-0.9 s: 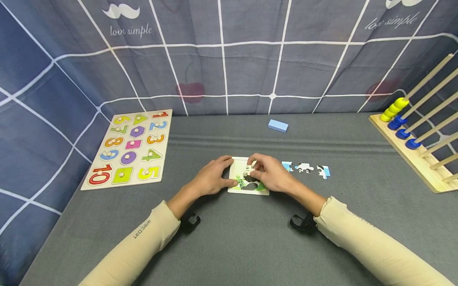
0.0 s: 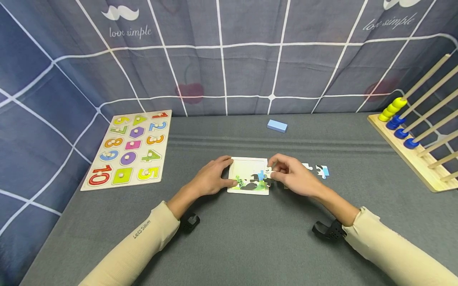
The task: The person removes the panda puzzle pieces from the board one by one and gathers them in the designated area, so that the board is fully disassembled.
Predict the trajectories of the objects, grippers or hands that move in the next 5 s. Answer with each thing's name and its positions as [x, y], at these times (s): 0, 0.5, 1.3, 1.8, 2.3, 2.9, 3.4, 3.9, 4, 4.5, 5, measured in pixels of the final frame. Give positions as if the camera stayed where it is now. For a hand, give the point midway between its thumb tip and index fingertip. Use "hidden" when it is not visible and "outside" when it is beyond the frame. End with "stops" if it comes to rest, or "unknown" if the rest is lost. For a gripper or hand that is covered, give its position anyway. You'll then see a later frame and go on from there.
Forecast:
black and white panda puzzle piece: [268, 176] [297, 183] [305, 183] [306, 183] [305, 183] [305, 183] [306, 183] hidden hidden hidden [306, 182]
right hand: [269, 173] [299, 180] [307, 180] [303, 185] [303, 184] [303, 183] [303, 183] [293, 180] [290, 181] [267, 181] [252, 176]

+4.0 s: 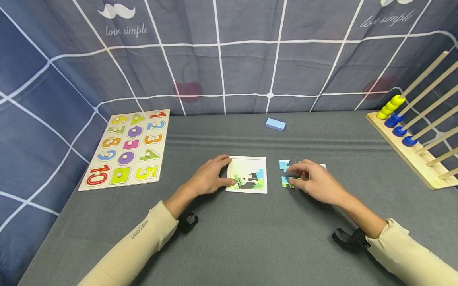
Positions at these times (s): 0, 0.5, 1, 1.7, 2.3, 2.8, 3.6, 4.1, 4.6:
blue, black and white puzzle edge piece: [258, 175] [258, 175] [258, 175] [258, 175] [257, 174] [258, 173] [259, 172] [264, 173] [286, 174]
right hand: [288, 179] [265, 180] [251, 175] [251, 176] [251, 177] [253, 174] [254, 173] [261, 173] [284, 176]

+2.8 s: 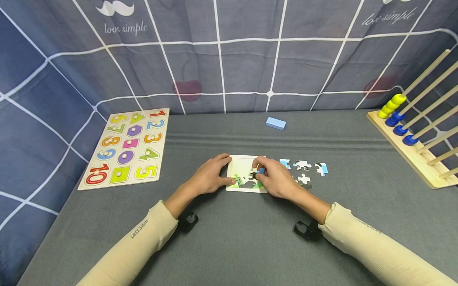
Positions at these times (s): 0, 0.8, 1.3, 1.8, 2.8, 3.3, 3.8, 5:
blue, black and white puzzle edge piece: [258, 172] [259, 172] [265, 173] [286, 173] [324, 181] stops
right hand: [253, 174] [255, 172] [261, 173] [285, 176] [322, 181] stops

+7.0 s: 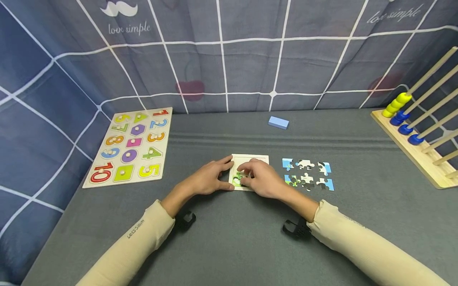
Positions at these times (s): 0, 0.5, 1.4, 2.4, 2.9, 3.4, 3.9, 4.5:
green puzzle corner piece: [238, 181] [238, 181] [238, 181] [238, 180] [238, 180] [239, 178] [262, 181] [290, 196]
right hand: [238, 177] [236, 180] [236, 180] [237, 180] [238, 179] [239, 177] [262, 181] [289, 196]

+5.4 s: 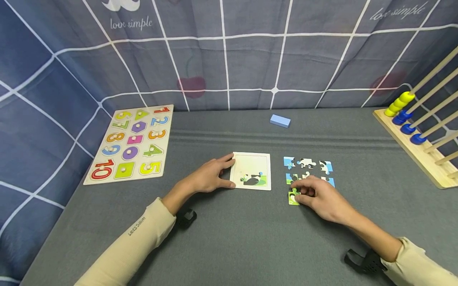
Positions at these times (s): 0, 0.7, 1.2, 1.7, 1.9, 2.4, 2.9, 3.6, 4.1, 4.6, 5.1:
right hand: [292, 196] [293, 195] [292, 199] [292, 196] [293, 195] [287, 188] [261, 183] [249, 181] stops

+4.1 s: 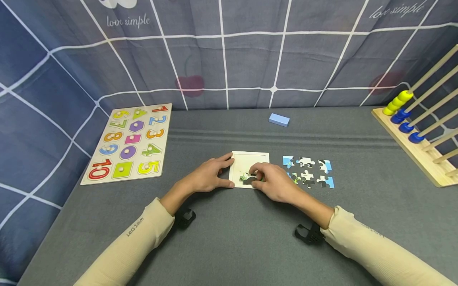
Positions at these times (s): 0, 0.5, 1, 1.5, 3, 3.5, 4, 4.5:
black and green puzzle edge piece: [248, 180] [247, 179] [248, 179] [248, 179] [287, 186] [305, 196] [309, 198] [309, 198]
right hand: [249, 181] [249, 181] [251, 179] [251, 181] [290, 187] [308, 194] [311, 197] [312, 197]

